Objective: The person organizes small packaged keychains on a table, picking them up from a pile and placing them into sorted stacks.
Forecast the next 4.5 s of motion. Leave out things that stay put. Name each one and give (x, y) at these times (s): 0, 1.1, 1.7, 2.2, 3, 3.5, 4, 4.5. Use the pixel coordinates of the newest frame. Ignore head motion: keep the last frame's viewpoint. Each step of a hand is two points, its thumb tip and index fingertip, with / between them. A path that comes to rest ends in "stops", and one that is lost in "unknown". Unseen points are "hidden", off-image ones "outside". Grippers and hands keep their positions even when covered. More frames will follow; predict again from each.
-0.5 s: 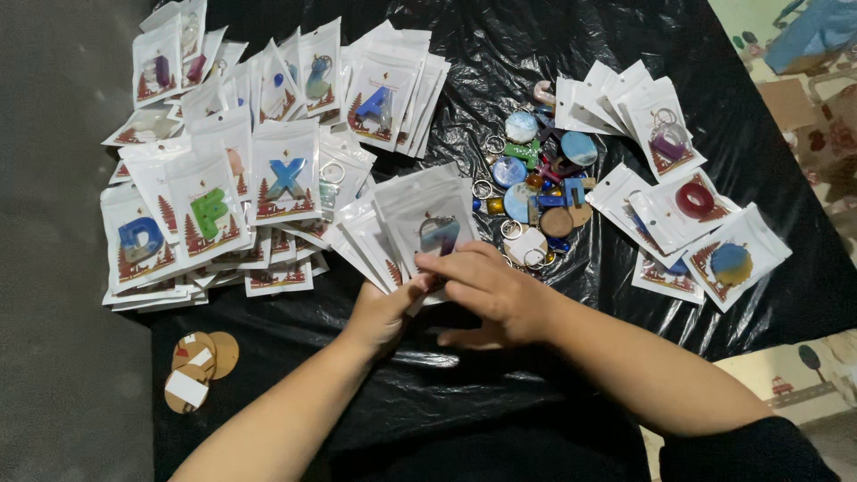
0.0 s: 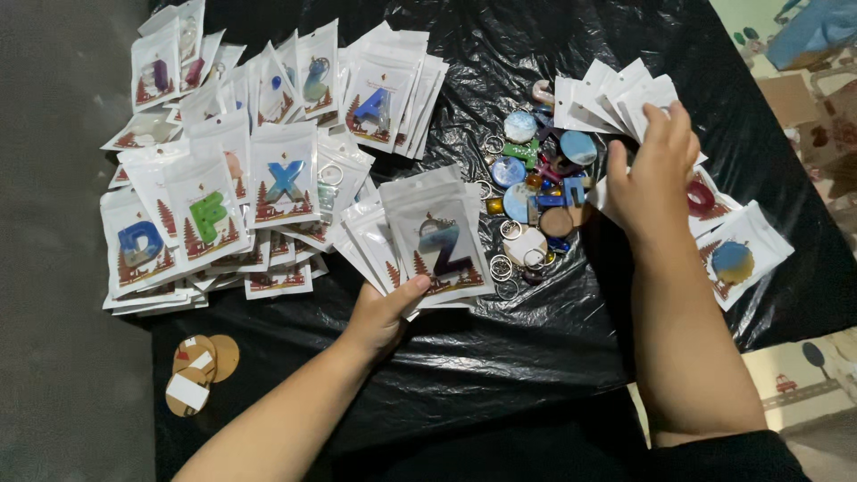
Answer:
packaged purple letter keychain: (655, 114) (655, 128) (661, 90) (475, 212) (450, 227) (462, 217) (465, 233) (465, 251)
left hand: (426, 280)/(420, 256) (423, 280)/(424, 253) (424, 279)/(423, 252) (430, 273)/(421, 247) (427, 266)/(424, 251) (409, 260)/(417, 247) (418, 267)/(409, 242) (421, 268)/(428, 252)
right hand: (613, 148)/(647, 110) (635, 153)/(697, 114) (668, 111)/(693, 107) (506, 203)/(520, 189) (471, 221)/(477, 218) (486, 216)/(487, 207) (485, 236)/(489, 211) (485, 270)/(508, 237)

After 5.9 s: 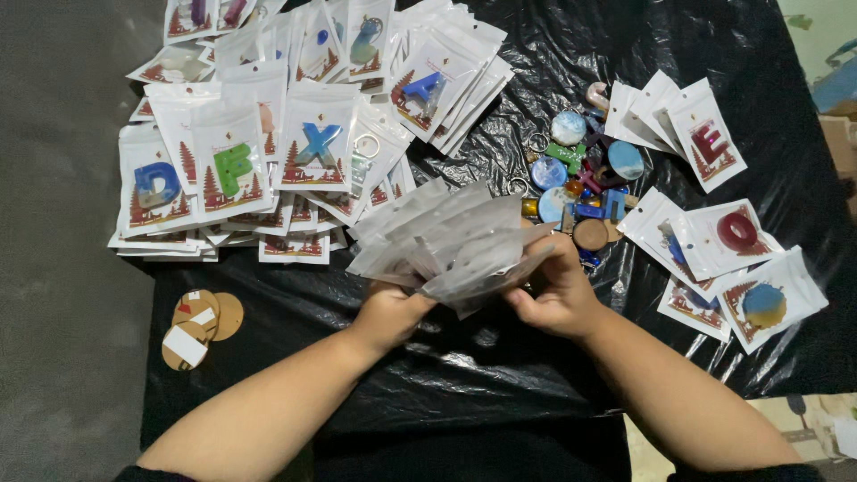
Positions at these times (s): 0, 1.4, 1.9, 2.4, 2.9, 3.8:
fanned bunch of packaged keychains: (428, 238) (434, 224) (433, 225) (466, 249) (461, 255) (454, 257)
packaged purple letter keychain: (493, 265) (462, 250) (463, 255) (472, 406) stops
packaged red E keychain: (707, 135) (707, 135) (704, 127) (623, 131) (507, 218) (491, 257)
left hand: (464, 275)/(458, 253) (442, 272)/(434, 229) (438, 273)/(446, 234) (466, 279)/(445, 232) (455, 262)/(439, 236) (474, 267)/(455, 234)
right hand: (504, 295)/(528, 263) (589, 203)/(597, 163) (676, 158)/(713, 152) (652, 151)/(655, 155) (534, 234)/(538, 232) (538, 288)/(547, 232)

